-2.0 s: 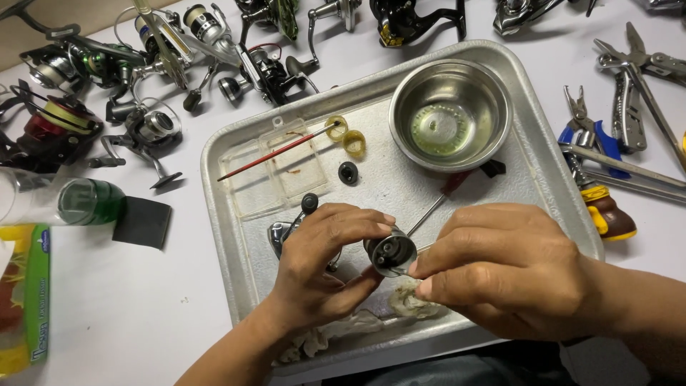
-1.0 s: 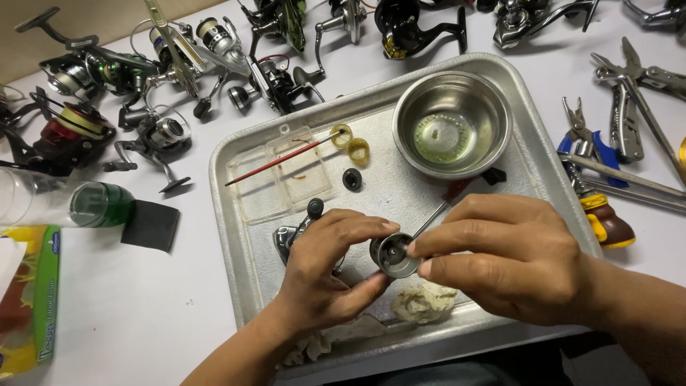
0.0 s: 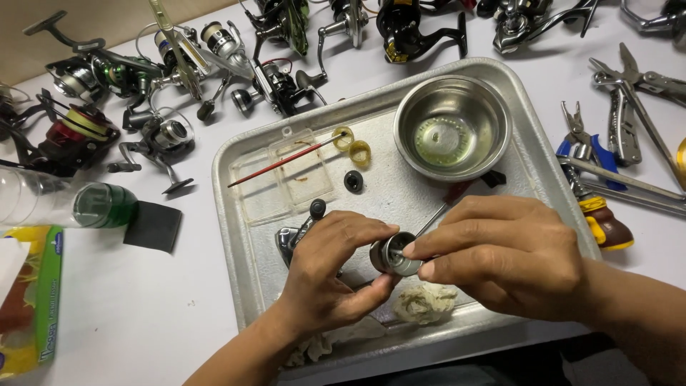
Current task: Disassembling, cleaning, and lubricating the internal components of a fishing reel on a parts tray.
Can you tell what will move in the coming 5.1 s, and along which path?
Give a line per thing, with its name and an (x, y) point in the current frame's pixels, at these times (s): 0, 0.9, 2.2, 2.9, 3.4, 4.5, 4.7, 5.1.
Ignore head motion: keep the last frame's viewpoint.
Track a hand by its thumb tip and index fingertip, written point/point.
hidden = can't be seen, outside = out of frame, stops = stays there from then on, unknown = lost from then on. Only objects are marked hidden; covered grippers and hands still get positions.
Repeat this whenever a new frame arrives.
silver reel spool: (397, 254) (400, 271) (407, 284) (408, 283) (407, 276) (406, 268) (402, 263) (402, 261)
blue-handled paintbrush: (401, 254) (428, 255) hidden hidden hidden hidden (421, 275) hidden
left hand: (394, 269)/(393, 233) (395, 289)/(406, 247) (396, 297)/(417, 262) (394, 289)/(415, 257) (394, 287)/(412, 253) (393, 280)/(407, 246) (391, 277)/(404, 242) (391, 273)/(401, 237)
right hand: (440, 273)/(429, 267) (442, 256)/(443, 252) (456, 282)/(433, 281) (464, 294)/(434, 291) (460, 297)/(438, 294) (438, 283)/(440, 276) (434, 293)/(432, 284) (441, 279)/(438, 268)

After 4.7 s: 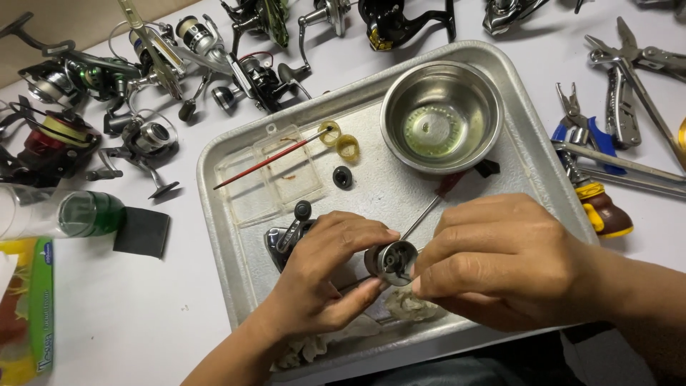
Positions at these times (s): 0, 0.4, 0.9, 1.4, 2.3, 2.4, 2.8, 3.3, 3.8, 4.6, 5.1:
silver reel spool: (392, 262) (392, 260) (396, 267) (393, 263) (390, 260) (388, 258) (390, 260) (385, 257) (383, 264) (397, 276) (398, 264)
blue-handled paintbrush: (407, 278) hidden hidden hidden (411, 275) (408, 267) (410, 266) (413, 264) (416, 261) (400, 271) (419, 284)
left hand: (381, 276)/(394, 239) (381, 272)/(390, 234) (386, 276)/(393, 242) (379, 271)/(390, 239) (381, 264)/(384, 239) (379, 266)/(383, 235) (382, 280)/(390, 232) (377, 277)/(386, 227) (367, 279)/(384, 235) (383, 289)/(400, 248) (386, 265)/(389, 248)
right hand: (421, 297)/(420, 286) (428, 280)/(426, 268) (441, 284)/(423, 281) (436, 295)/(421, 289) (422, 286)/(425, 274) (421, 278)/(424, 269) (445, 299)/(428, 291) (433, 269)/(431, 258) (445, 282)/(439, 271) (448, 311)/(438, 293) (436, 297)/(439, 286)

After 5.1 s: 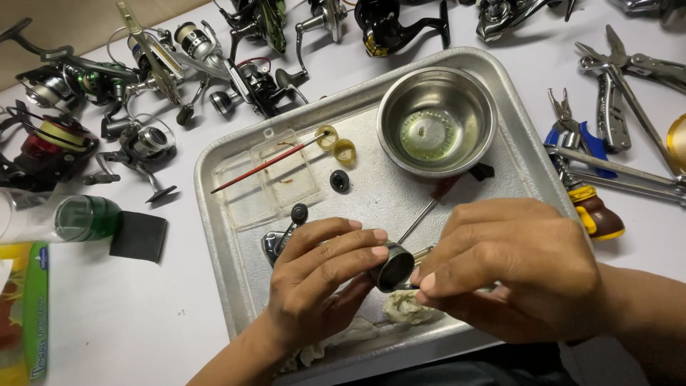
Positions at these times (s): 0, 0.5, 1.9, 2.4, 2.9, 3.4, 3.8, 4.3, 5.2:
silver reel spool: (391, 267) (382, 259) (386, 263) (386, 268) (383, 272) (375, 268) (365, 282) (341, 274) (371, 288)
blue-handled paintbrush: (409, 286) hidden (411, 285) (389, 260) (436, 270) (486, 200) (467, 197) (467, 190) (466, 168)
left hand: (379, 268)/(382, 251) (379, 262)/(368, 242) (384, 273)/(376, 244) (380, 284)/(376, 243) (379, 279)/(364, 253) (385, 279)/(364, 250) (372, 326)/(364, 257) (345, 321)/(330, 250) (396, 296)/(379, 263)
right hand: (427, 299)/(430, 289) (429, 282)/(423, 266) (431, 293)/(436, 285) (433, 299)/(427, 284) (460, 292)/(470, 281) (509, 184)/(535, 168) (483, 178)/(503, 164) (482, 168)/(498, 154) (469, 138)/(484, 132)

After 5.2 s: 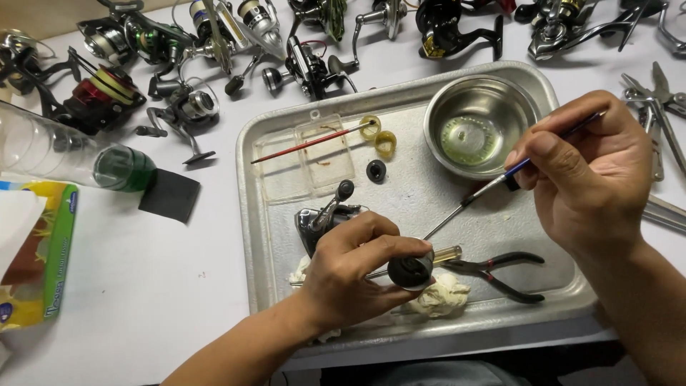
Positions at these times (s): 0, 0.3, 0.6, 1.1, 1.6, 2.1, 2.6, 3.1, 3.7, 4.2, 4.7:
silver reel spool: (411, 268) (412, 253) (425, 247) (453, 244) (479, 242) (502, 240) stops
blue-handled paintbrush: (522, 166) (537, 154) (682, 97) (533, 84) (509, 99) (514, 103) (513, 115) (515, 111) (515, 111) (518, 105) (514, 99)
dark gray spinning reel body with crank: (328, 225) (328, 225) (328, 225) (328, 225) (328, 225) (328, 225) (326, 229) (320, 233) (336, 232) (342, 226) (356, 204)
left hand: (434, 279)/(424, 244) (429, 270)/(422, 222) (419, 262)/(442, 224) (498, 241)/(522, 223) (512, 240)/(523, 232) (448, 313)/(429, 338) (326, 237)/(314, 208) (302, 221)/(312, 215) (316, 217)/(329, 223) (322, 211)/(338, 215) (336, 182)/(337, 201)
right hand: (533, 137)/(546, 134) (546, 126)/(557, 126) outside (522, 74)/(523, 73) (507, 90)/(522, 86) (508, 95)/(534, 81) (502, 109)/(519, 93) (498, 98)/(517, 78) (499, 94)/(520, 64) (522, 70)/(541, 45) unknown

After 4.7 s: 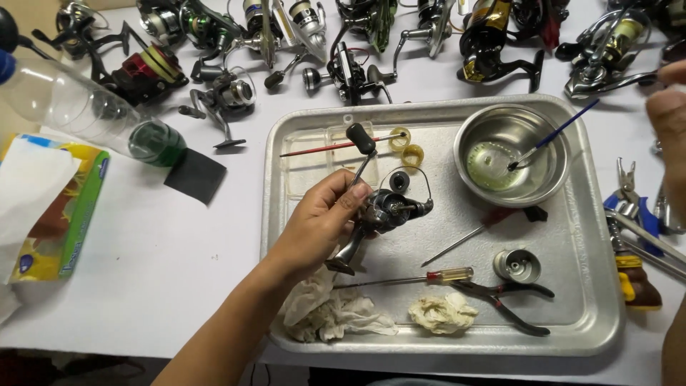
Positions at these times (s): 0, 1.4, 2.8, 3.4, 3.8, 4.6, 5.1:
dark gray spinning reel body with crank: (377, 212) (389, 252) (390, 259) (392, 264) (393, 265) (394, 267) (393, 261)
left hand: (364, 189)/(362, 207) (383, 224)/(365, 244) (383, 229)/(360, 248) (386, 235)/(360, 252) (386, 236)/(359, 253) (386, 239)/(362, 255) (382, 233)/(356, 250)

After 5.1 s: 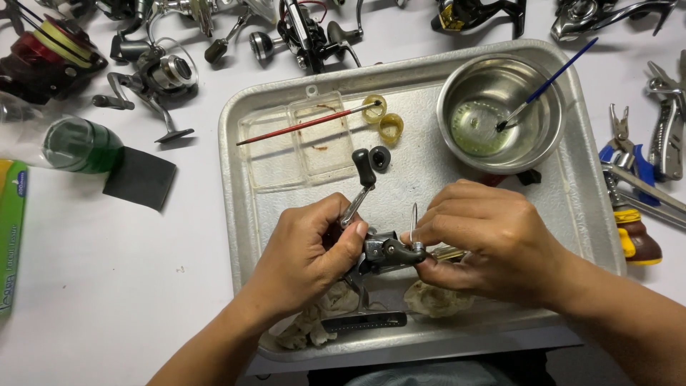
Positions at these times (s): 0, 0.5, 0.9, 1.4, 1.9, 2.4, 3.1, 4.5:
left hand: (363, 224)/(336, 246) (365, 229)/(339, 249) (366, 230)/(339, 250) (365, 231)/(343, 251) (362, 226)/(338, 248) (365, 230)/(341, 251) (363, 219)/(352, 243) (363, 225)/(353, 248)
right hand: (409, 252)/(417, 241) (413, 253)/(416, 244) (415, 254)/(416, 246) (410, 256)/(418, 248) (410, 252)/(415, 245) (413, 254)/(419, 250) (402, 256)/(408, 246) (402, 265)/(412, 253)

